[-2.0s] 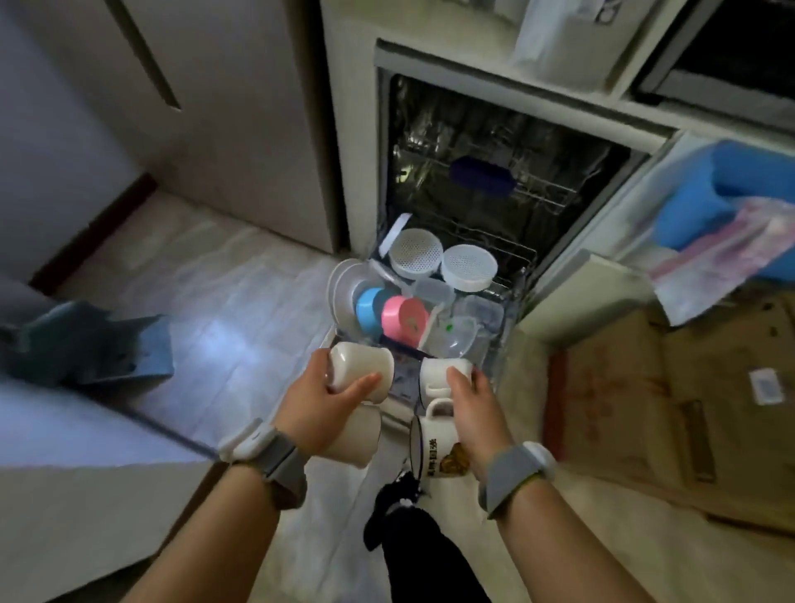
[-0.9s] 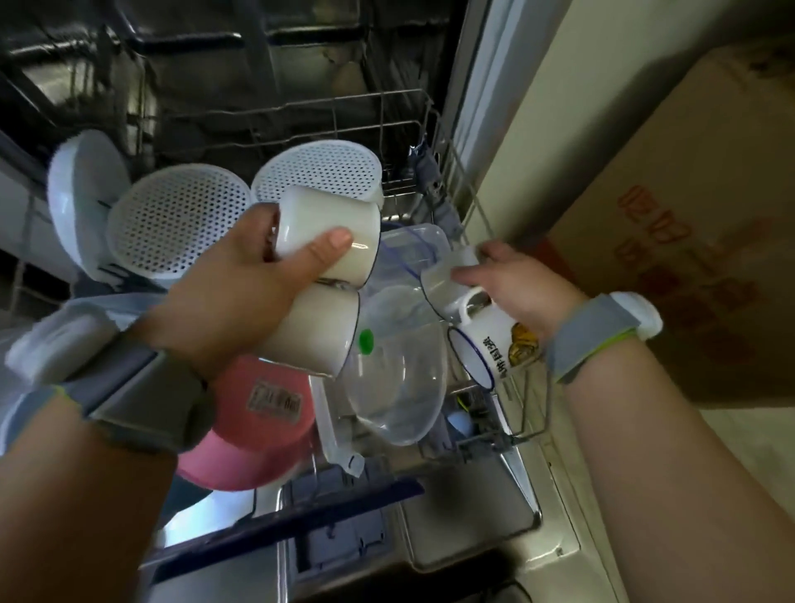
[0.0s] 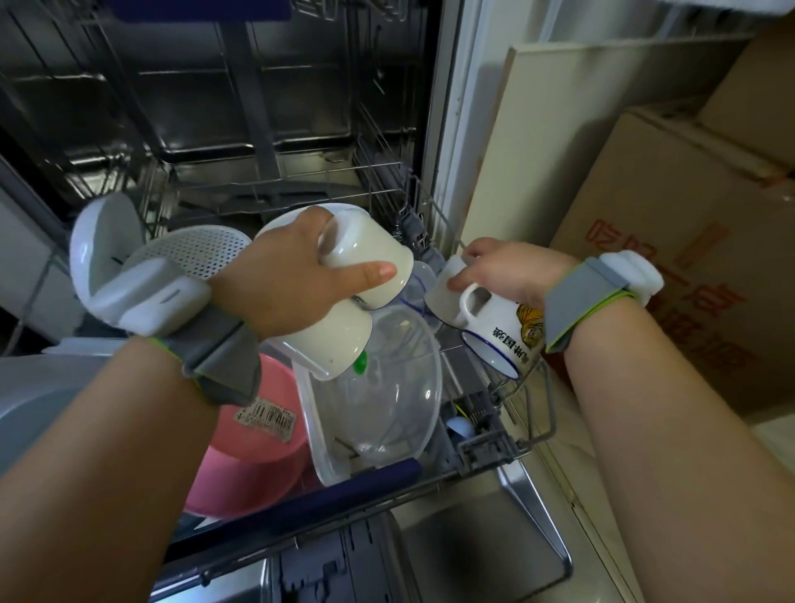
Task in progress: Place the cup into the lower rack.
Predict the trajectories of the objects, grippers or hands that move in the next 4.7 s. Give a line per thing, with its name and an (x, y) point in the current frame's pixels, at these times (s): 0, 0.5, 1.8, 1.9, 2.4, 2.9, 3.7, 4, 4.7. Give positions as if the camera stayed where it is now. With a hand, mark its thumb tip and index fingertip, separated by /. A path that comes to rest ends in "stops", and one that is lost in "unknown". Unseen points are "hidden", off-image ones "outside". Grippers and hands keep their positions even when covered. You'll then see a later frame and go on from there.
small white mug: (450, 292) (445, 309) (461, 291) (459, 297) (439, 318) (439, 319) (435, 319) (441, 333) (441, 333)
white mug with tiger picture and blue rim: (504, 333) (492, 344) (516, 329) (517, 331) (498, 354) (495, 354) (484, 356) (468, 301) (474, 330)
left hand: (390, 261)/(343, 235) (386, 254)/(342, 223) (387, 248)/(344, 220) (388, 249)/(345, 219) (388, 248)/(344, 221) (389, 249)/(346, 220) (391, 253)/(349, 223) (384, 252)/(344, 222) (407, 267)/(353, 230)
right hand: (449, 277)/(457, 263) (441, 299)/(450, 274) (465, 288)/(462, 261) (463, 294)/(461, 263) (452, 302)/(458, 296) (462, 309)/(457, 294) (435, 311)/(431, 286) (437, 233)/(457, 256) (422, 245)/(465, 288)

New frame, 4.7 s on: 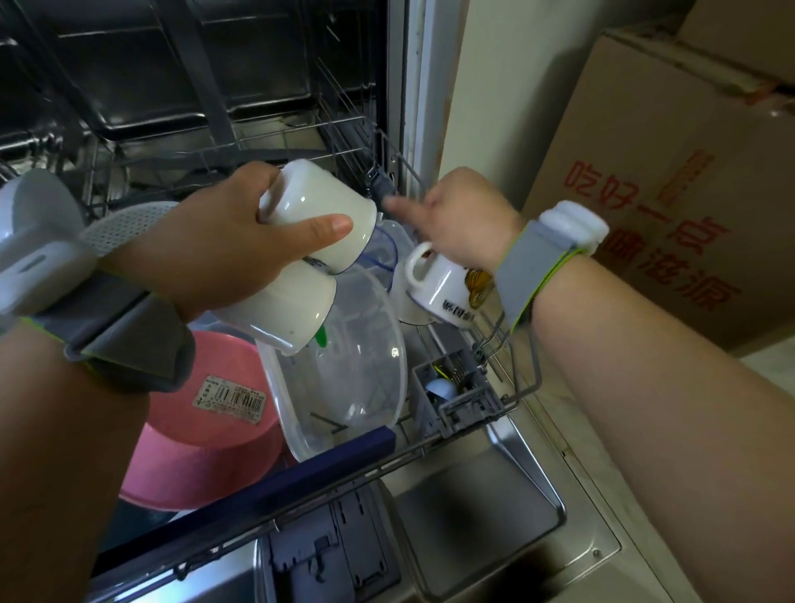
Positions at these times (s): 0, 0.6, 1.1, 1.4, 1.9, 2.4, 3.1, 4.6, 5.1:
white mug with tiger picture and blue rim: (450, 288) (460, 325) (455, 329) (458, 322) (468, 325) (451, 331) (472, 334) (475, 360) (469, 354)
white mug with dark print: (320, 214) (345, 230) (340, 225) (338, 216) (336, 213) (336, 211) (339, 212) (344, 218) (417, 220)
plain cream enamel mug: (286, 306) (304, 318) (300, 316) (300, 309) (301, 307) (301, 306) (304, 307) (306, 312) (353, 304)
left hand: (362, 217)/(306, 187) (372, 239)/(321, 192) (370, 237)/(320, 190) (367, 226)/(320, 183) (367, 226)/(319, 182) (366, 222)/(319, 179) (369, 224)/(322, 177) (376, 230)/(328, 182) (449, 240)/(414, 177)
right hand: (386, 200)/(437, 243) (393, 261)/(453, 282) (404, 288)/(443, 303) (406, 268)/(444, 298) (388, 264)/(452, 280) (393, 255)/(444, 274) (428, 300)/(448, 298) (460, 346)/(463, 313) (400, 190)/(385, 194)

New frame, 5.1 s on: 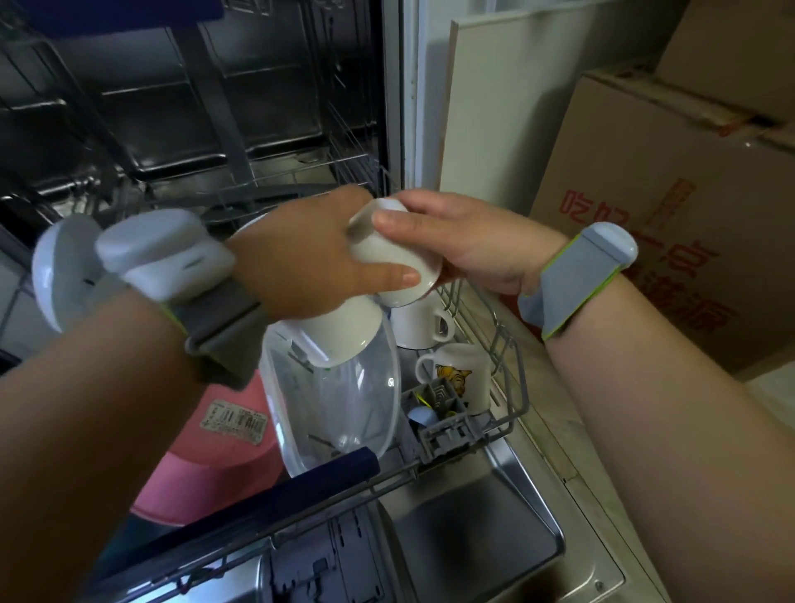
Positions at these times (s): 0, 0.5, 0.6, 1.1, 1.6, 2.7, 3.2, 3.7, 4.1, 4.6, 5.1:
white mug with dark print: (395, 251) (514, 227) (526, 221) (452, 268) (363, 313) (362, 335) (361, 335) (364, 342) (350, 348) stops
plain cream enamel mug: (337, 328) (434, 283) (446, 292) (355, 299) (323, 274) (335, 275) (336, 277) (342, 279) (364, 307) (387, 328) (385, 347)
left hand: (421, 269)/(393, 212) (505, 249)/(459, 193) (497, 273)/(468, 226) (395, 279)/(372, 246) (364, 235)/(341, 216) (365, 231)/(344, 203) (372, 240)/(349, 213) (380, 244)/(355, 216) (392, 244)/(365, 215) (421, 271)/(399, 227) (403, 311)/(398, 264)
right hand: (375, 226)/(367, 227) (460, 199)/(465, 228) (471, 188)/(482, 229) (401, 257)/(430, 263) (350, 303)/(357, 275) (381, 340)/(347, 293) (375, 339)/(360, 304) (374, 330)/(362, 294) (378, 304)/(358, 242) (386, 338)/(370, 269) (414, 370)/(381, 312)

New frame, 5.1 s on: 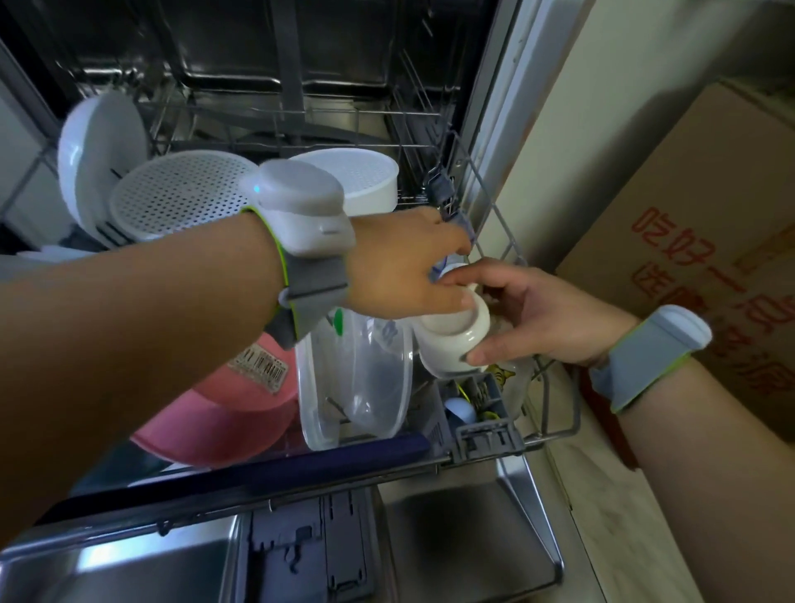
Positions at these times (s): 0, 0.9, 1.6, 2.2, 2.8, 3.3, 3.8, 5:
plain cream enamel mug: (451, 331) (451, 339) (444, 353) (427, 364) (439, 371) (443, 355) (443, 355) hidden
clear plastic lid with green valve: (376, 367) (386, 364) (393, 359) (393, 358) (406, 346) (406, 350) (404, 333) hidden
left hand: (477, 297)/(474, 244) (443, 348)/(434, 288) (437, 348)/(435, 280) (444, 351)/(440, 280) (429, 359)/(445, 247) (465, 345)/(441, 272) (445, 330)/(417, 236) unknown
right hand: (470, 364)/(440, 292) (458, 367)/(438, 307) (441, 370)/(427, 314) (424, 375)/(430, 330) (433, 350)/(436, 341) (424, 289)/(428, 293) (440, 329)/(440, 318) unknown

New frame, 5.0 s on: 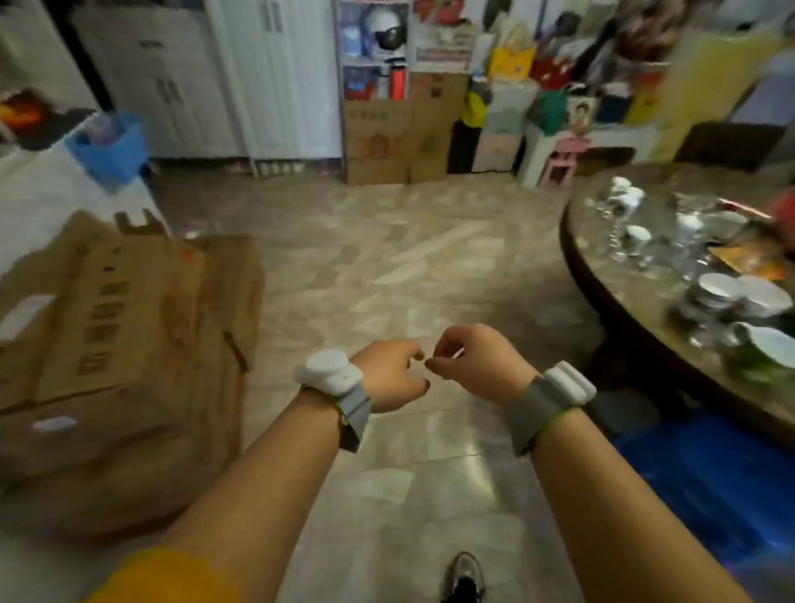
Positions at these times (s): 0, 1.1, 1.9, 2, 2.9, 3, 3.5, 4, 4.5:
bunch of three white mugs: hidden (638, 207) (638, 207) (638, 207) (638, 205) (638, 204) (668, 182) (707, 192) (715, 182)
white mug with yellow cartoon: hidden (655, 247) (655, 247) (655, 247) (655, 247) (655, 247) (655, 247) (648, 244) (691, 213)
left hand: (440, 376)/(432, 352) (689, 199)/(691, 195) (634, 202)/(634, 185) (631, 204)/(632, 187) (630, 202)/(635, 201) (632, 202)/(634, 203) (675, 172)/(675, 175) (709, 181)/(711, 184) (715, 177)/(718, 179)
right hand: (429, 361)/(438, 362) (692, 207)/(697, 207) (651, 192)/(670, 179) (646, 195)/(666, 180) (634, 196)/(666, 186) (635, 195)/(664, 184) (682, 171)/(704, 175) (653, 232)/(669, 235) (694, 193)/(709, 205)

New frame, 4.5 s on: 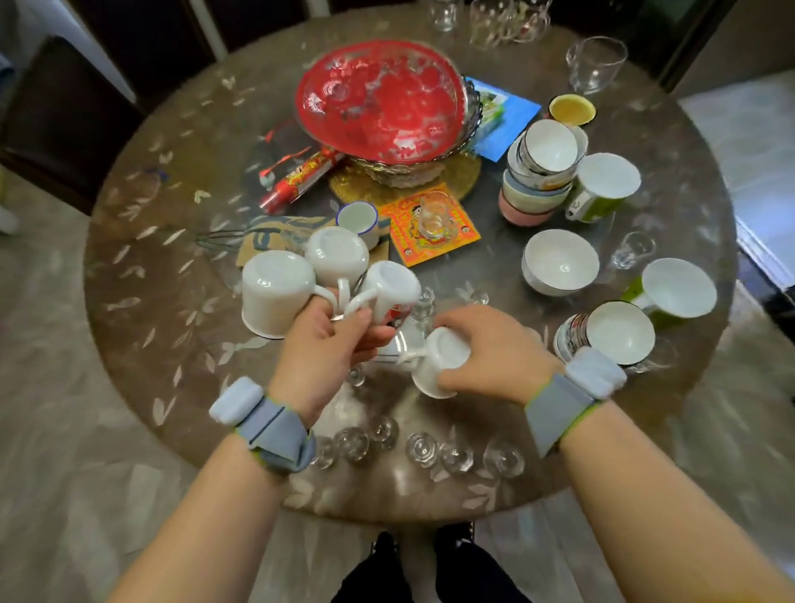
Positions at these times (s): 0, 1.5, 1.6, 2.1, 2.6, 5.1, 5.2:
bunch of three white mugs: (333, 282) outside outside outside outside outside outside
white mug with yellow cartoon: (439, 362) outside outside outside outside outside outside
left hand: (368, 305)/(373, 300) outside outside unknown
right hand: (435, 374)/(432, 330) outside outside unknown

